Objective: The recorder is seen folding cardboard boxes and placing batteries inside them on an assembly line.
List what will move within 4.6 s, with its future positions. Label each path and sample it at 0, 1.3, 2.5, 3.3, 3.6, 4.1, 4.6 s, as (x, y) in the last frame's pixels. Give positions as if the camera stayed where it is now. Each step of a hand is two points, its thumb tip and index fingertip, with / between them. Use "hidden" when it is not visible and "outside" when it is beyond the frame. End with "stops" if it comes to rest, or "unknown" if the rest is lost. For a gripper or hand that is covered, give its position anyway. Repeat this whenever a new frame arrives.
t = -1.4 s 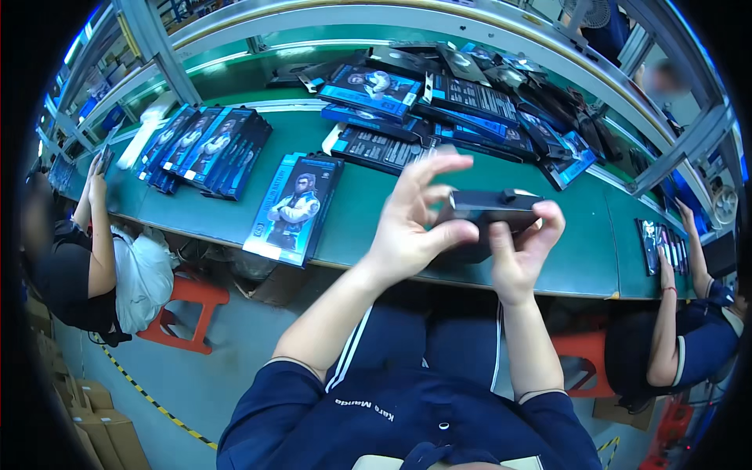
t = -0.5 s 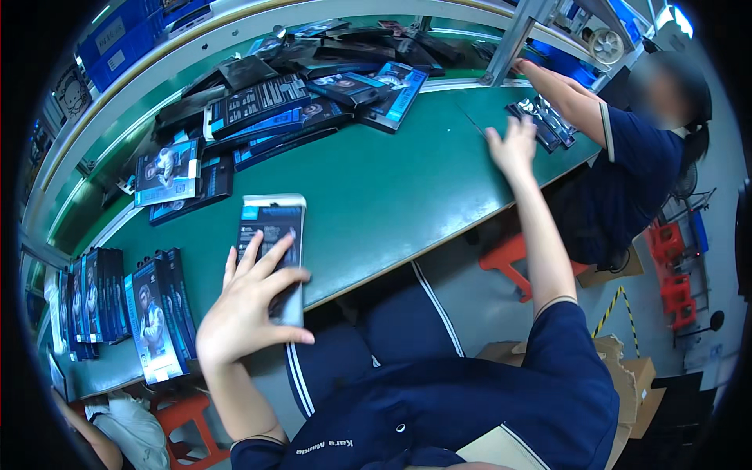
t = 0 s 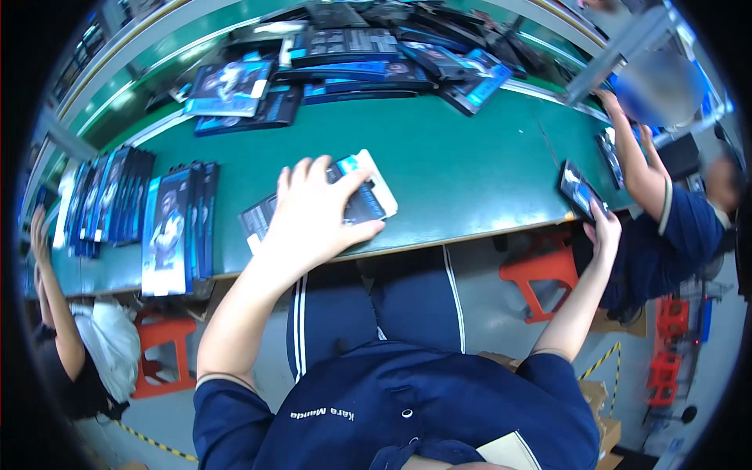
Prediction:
blue and black battery box: (320, 206) (356, 175) (155, 220) (135, 197) stops
blue and black battery box: (229, 88) (229, 88) (229, 88) (213, 163) (349, 227) (332, 215) (364, 239)
black battery tray in plastic sleeve: (582, 193) (344, 168) hidden hidden hidden hidden hidden
black battery tray in plastic sleeve: hidden hidden hidden (490, 174) (492, 168) (488, 210) (497, 176)
left hand: (368, 230)/(362, 171) (418, 199)/(304, 123) (203, 252)/(137, 200) (301, 216)/(258, 172) (323, 281)/(333, 270) (367, 259)/(372, 182) (386, 304)/(379, 149)
right hand: (590, 200)/(595, 206) (412, 180)/(400, 165) (250, 276)/(249, 246) (316, 217)/(313, 208) (501, 203)/(509, 190) (517, 231)/(542, 208) (536, 209)/(561, 168)

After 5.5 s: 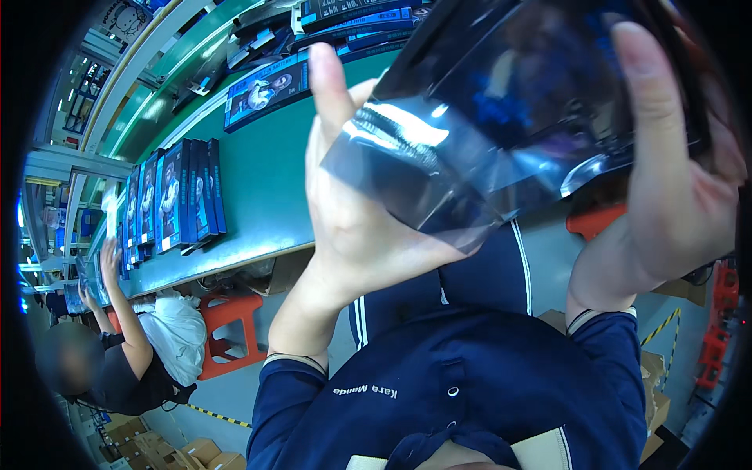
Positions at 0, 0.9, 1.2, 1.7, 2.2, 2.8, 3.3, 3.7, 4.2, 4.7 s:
blue and black battery box: (382, 141) (353, 114) (357, 104) (272, 171) (165, 194) stops
blue and black battery box: (270, 92) (270, 92) (270, 92) (263, 90) (332, 151) (398, 187) (409, 165) (406, 196) (441, 102) (396, 141)
black battery tray in plastic sleeve: (586, 92) (586, 92) (586, 92) (586, 92) (586, 92) (590, 149) (493, 143) (539, 134) (433, 65) hidden
left hand: (479, 225)/(324, 45) (326, 96)/(265, 81) (319, 78)/(271, 78) (329, 198)/(233, 151) (339, 192)/(301, 130) (428, 195)/(427, 134) (438, 214)/(377, 78) (444, 251)/(384, 56) (504, 182)/(325, 36) (364, 129)/(303, 97)
right hand: (572, 63)/(607, 10) (390, 91)/(398, 66) (388, 62)/(409, 36) (268, 121)/(271, 79) (389, 197)/(376, 174) (608, 163)/(622, 164) (538, 143)/(540, 110) (603, 136)/(633, 62) (504, 149)/(502, 110) (434, 115)/(458, 78)

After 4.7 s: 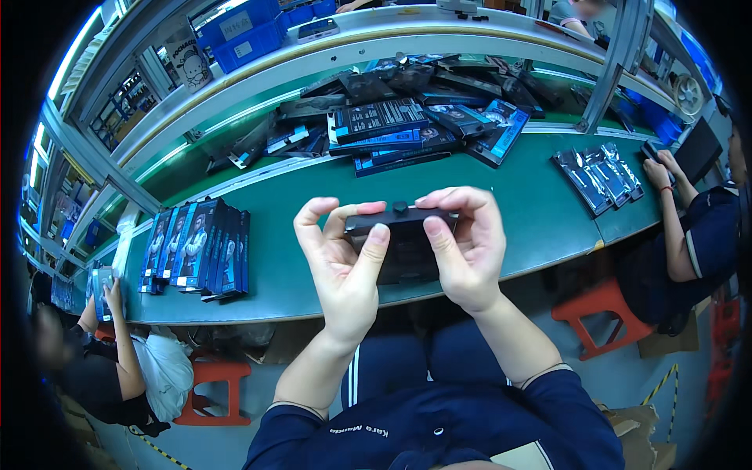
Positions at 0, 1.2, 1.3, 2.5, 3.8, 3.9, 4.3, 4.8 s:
blue and black battery box: (399, 239) (269, 253) stops
blue and black battery box: (378, 120) (404, 228) (414, 232) (438, 238) (340, 241) (353, 238) (356, 244) (356, 255)
black battery tray in plastic sleeve: (582, 182) (575, 176) (579, 175) (561, 211) (318, 214) (317, 212) (308, 241) hidden
left hand: (380, 229)/(345, 202) (396, 281)/(400, 218) (408, 289)/(414, 226) (459, 292)/(451, 192) (438, 272)/(294, 197) (437, 272)/(293, 205) (365, 263)/(303, 219) (339, 252)/(280, 219)
right hand: (424, 223)/(440, 199) (537, 169)/(545, 156) (556, 181)/(566, 173) (593, 216)/(612, 183) (406, 215)/(399, 136) (395, 195)/(393, 117) (395, 266)/(352, 216) (380, 242)/(397, 211)

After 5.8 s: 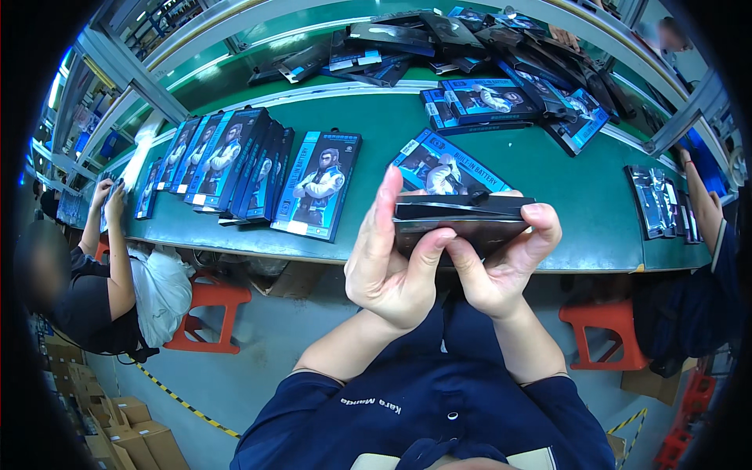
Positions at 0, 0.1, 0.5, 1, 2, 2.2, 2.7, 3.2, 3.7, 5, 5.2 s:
blue and black battery box: (461, 226) (467, 227) (457, 215) (400, 221) (312, 184) stops
blue and black battery box: (447, 170) (447, 170) (447, 170) (447, 170) (476, 217) (480, 219) (532, 222) (539, 248) (514, 228) (512, 215) (493, 205)
black battery tray in plastic sleeve: (647, 202) (647, 202) (647, 202) (647, 202) (631, 241) (624, 258) (590, 222) (604, 205) (589, 207) hidden hidden
left hand: (448, 235)/(379, 185) (451, 234)/(395, 185) (445, 224)/(394, 186) (422, 299)/(402, 176) (473, 236)/(487, 177) (495, 260)/(517, 210) (515, 268)/(553, 164) (522, 298)/(551, 147) (512, 266)/(534, 128) (487, 229)/(464, 189) (476, 299)/(472, 183)
right hand: (440, 244)/(518, 210) (444, 247)/(526, 211) (439, 235)/(509, 207) (422, 213)/(464, 137) (649, 251)/(654, 264) (647, 266)/(650, 262) (633, 235)/(636, 214) (663, 238)/(674, 209) (652, 201)/(664, 136) (501, 227)/(555, 209) (505, 187)/(536, 147)

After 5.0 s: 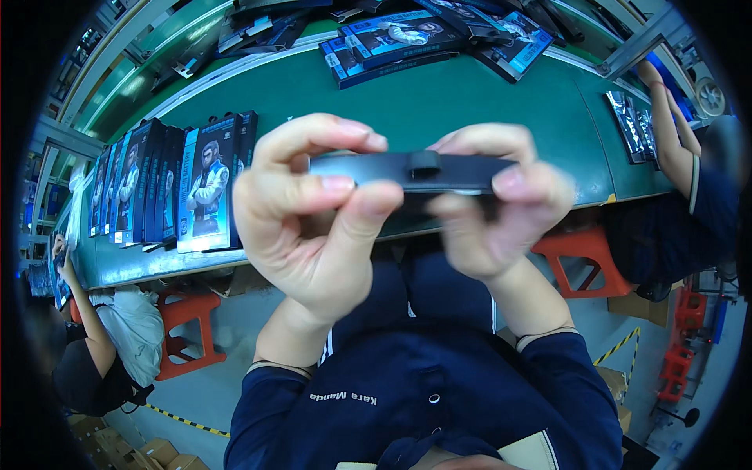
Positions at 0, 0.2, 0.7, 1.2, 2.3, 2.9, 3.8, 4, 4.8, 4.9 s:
blue and black battery box: (411, 179) (392, 165) (203, 172) stops
blue and black battery box: (399, 35) (399, 35) (372, 97) (437, 140) (445, 221) (461, 203) (432, 146) (431, 141) (436, 175) (445, 182)
black battery tray in plastic sleeve: (625, 127) (625, 127) (625, 127) (608, 133) (548, 142) (486, 136) (442, 162) (440, 145) hidden hidden
left hand: (374, 209)/(327, 160) (402, 285)/(372, 139) (343, 155)/(313, 103) (407, 179)/(427, 134) (449, 282)/(446, 87) (507, 245)/(318, 41) (472, 225)/(352, 120) (472, 217)/(353, 108) (420, 207)/(356, 86) (427, 285)/(409, 136)
right hand: (412, 191)/(484, 155) (409, 136)/(448, 73) (432, 128)/(397, 108) (616, 148)/(627, 152) (621, 164)/(631, 132) (537, 246)/(560, 178) (449, 114)/(398, 101) (511, 108)/(449, 76) (442, 196)/(509, 167) (465, 165)/(502, 109)

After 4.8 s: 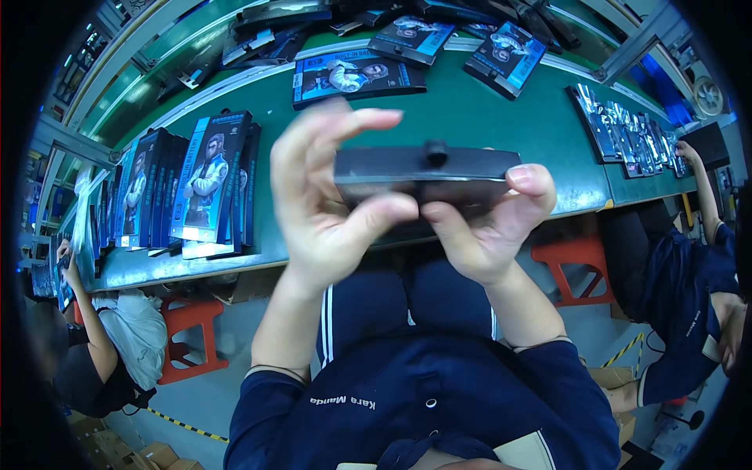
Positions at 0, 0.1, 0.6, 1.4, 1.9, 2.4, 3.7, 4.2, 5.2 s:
blue and black battery box: (425, 186) (435, 193) (207, 166) (204, 172) (204, 172) (204, 172) (204, 172) hidden hidden
blue and black battery box: (357, 76) (357, 76) (353, 132) (389, 200) (443, 276) (429, 220) (299, 107) (174, 176) (174, 176)
blue and black battery box: (412, 40) (412, 40) (412, 40) (412, 40) (412, 40) (412, 40) hidden (422, 220) (452, 213)
black battery tray in plastic sleeve: (593, 123) (593, 123) (593, 123) (616, 204) (594, 153) (534, 149) hidden hidden hidden
black battery tray in plastic sleeve: hidden hidden hidden (633, 151) (633, 151) (633, 151) hidden (604, 140) (512, 179)
left hand: (415, 216)/(355, 101) (423, 291)/(406, 148) (306, 196)/(281, 138) (424, 226)/(434, 157) (464, 287)/(458, 92) (483, 238)/(393, 38) (373, 197)/(300, 83) (425, 260)/(460, 212) (474, 263)/(486, 117)
right hand: (436, 206)/(500, 177) (458, 175)/(494, 121) (404, 188)/(393, 151) (618, 217)/(627, 209) (618, 192)/(637, 148) (524, 164)/(524, 43) (397, 77)/(403, 29) (568, 128)/(575, 116) (580, 176)/(585, 140)

